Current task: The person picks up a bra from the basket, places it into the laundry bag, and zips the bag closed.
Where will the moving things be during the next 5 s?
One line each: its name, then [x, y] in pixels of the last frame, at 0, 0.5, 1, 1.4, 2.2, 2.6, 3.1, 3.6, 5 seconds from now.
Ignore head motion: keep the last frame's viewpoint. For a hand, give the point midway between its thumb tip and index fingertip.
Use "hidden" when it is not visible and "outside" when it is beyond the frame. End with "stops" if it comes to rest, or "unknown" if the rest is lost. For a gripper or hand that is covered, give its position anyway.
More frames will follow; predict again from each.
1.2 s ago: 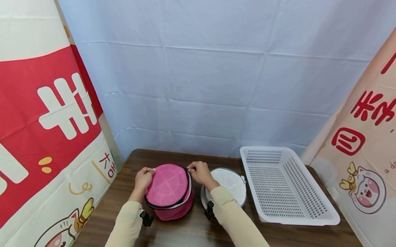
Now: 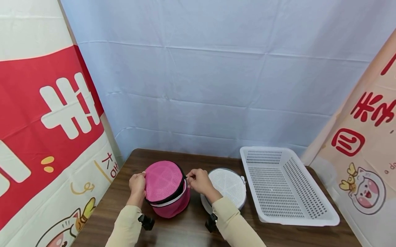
left hand: [150, 172] [151, 174] [149, 172] [152, 166] [165, 162] [165, 165] [163, 167] [161, 168] [151, 172]

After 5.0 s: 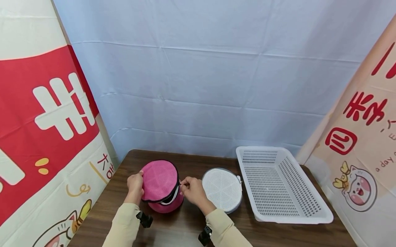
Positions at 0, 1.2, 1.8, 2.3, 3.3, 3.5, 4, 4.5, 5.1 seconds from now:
left hand: [147, 172] [150, 166] [161, 162] [161, 166] [153, 170] [151, 171] [147, 171] stops

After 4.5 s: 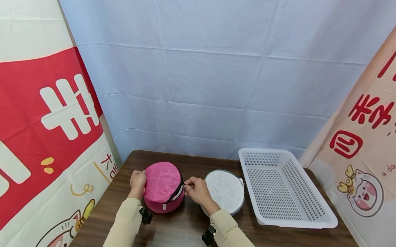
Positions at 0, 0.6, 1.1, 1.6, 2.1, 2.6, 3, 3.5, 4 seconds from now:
left hand: [148, 172] [148, 173] [158, 165] [164, 164] [161, 167] [159, 168] stops

